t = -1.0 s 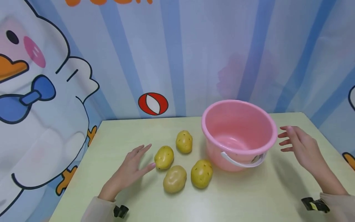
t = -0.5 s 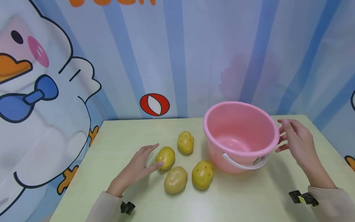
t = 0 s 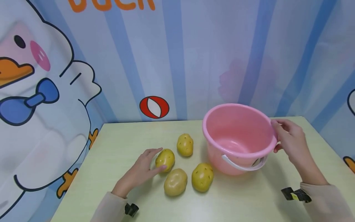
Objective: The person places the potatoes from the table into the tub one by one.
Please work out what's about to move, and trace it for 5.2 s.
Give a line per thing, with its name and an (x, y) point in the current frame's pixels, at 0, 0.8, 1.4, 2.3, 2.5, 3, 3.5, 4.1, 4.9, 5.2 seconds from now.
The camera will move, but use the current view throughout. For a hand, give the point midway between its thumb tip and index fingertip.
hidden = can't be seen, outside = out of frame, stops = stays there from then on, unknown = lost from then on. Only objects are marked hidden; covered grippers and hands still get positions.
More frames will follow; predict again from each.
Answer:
smooth yellow potato: (165, 160) (166, 160) (166, 159) (166, 159) (166, 158) (166, 159) (166, 159) (165, 158) (162, 153) (161, 150)
left hand: (166, 154) (168, 156) (169, 154) (170, 154) (170, 154) (169, 154) (169, 153) (169, 153) (167, 147) (165, 145)

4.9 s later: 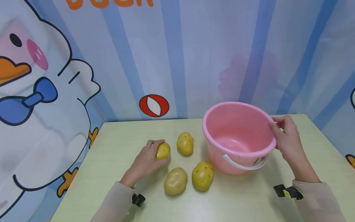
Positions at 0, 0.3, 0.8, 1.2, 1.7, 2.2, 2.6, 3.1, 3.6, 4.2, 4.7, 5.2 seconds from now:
smooth yellow potato: (162, 152) (161, 149) (160, 145) (164, 142) (171, 138) (177, 136) (184, 133) (190, 130) (198, 126) (210, 123) (218, 123) (225, 122)
left hand: (167, 146) (165, 144) (164, 140) (168, 137) (174, 134) (180, 131) (186, 129) (192, 126) (200, 123) (212, 120) (219, 120) (226, 119)

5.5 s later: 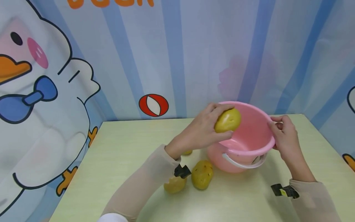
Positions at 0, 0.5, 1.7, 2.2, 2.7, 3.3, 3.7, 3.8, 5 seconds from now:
smooth yellow potato: (228, 121) (233, 121) (216, 138) stops
left hand: (228, 119) (233, 119) (231, 121) (226, 122) (221, 121) (211, 120) (207, 121) (206, 122) (194, 128)

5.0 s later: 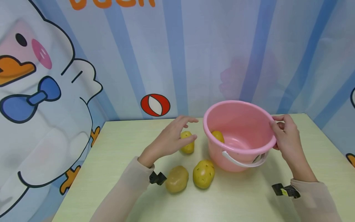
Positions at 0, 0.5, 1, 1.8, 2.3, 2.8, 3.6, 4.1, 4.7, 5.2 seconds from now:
left hand: (196, 128) (192, 130) (190, 131) (188, 134) (188, 133) (189, 130) (189, 131) (190, 130) (191, 133) (192, 135)

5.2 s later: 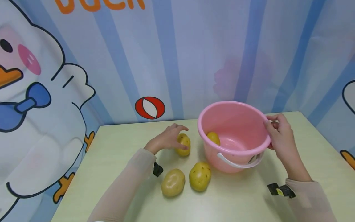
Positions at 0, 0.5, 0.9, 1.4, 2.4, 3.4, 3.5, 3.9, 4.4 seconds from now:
small spotted yellow potato: (183, 145) (183, 145) (183, 145) (183, 145) (184, 145) (182, 143) (182, 142) (182, 140) (182, 137)

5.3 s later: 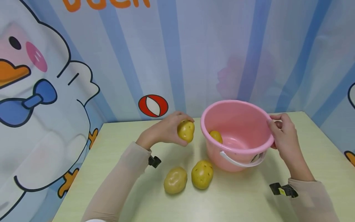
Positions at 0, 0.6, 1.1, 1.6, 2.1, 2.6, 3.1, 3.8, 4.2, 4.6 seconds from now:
small spotted yellow potato: (186, 131) (188, 124) (197, 122) (207, 120) (215, 119) (222, 119) (226, 122) (228, 146) stops
left hand: (189, 131) (191, 124) (200, 124) (210, 122) (218, 120) (225, 120) (229, 122) (228, 120) (224, 119) (218, 118)

